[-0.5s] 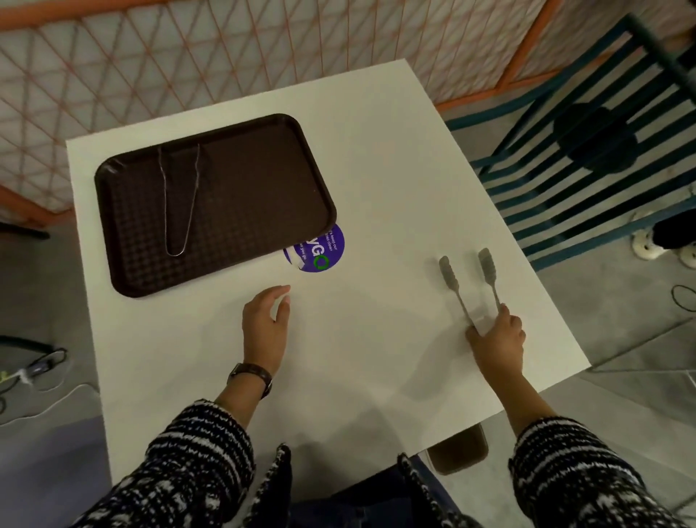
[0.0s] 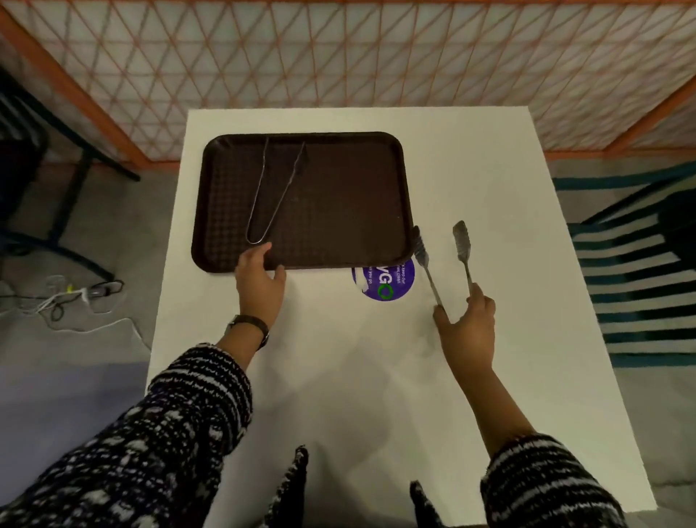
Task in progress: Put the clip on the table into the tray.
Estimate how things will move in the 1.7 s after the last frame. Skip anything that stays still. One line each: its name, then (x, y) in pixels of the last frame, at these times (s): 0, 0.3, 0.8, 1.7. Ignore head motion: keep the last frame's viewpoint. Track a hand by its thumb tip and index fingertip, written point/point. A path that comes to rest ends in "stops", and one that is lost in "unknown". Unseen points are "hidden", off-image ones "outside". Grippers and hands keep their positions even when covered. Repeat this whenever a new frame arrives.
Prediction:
metal tongs with flat paddle tips: (449, 272) (416, 231) (400, 226) (361, 188)
left hand: (281, 266)/(270, 245) (266, 229)/(240, 212) (273, 229)/(247, 222) (284, 229)/(246, 223)
right hand: (435, 306)/(471, 285) (402, 264)/(440, 242) (388, 259)/(423, 236) (349, 217)/(384, 197)

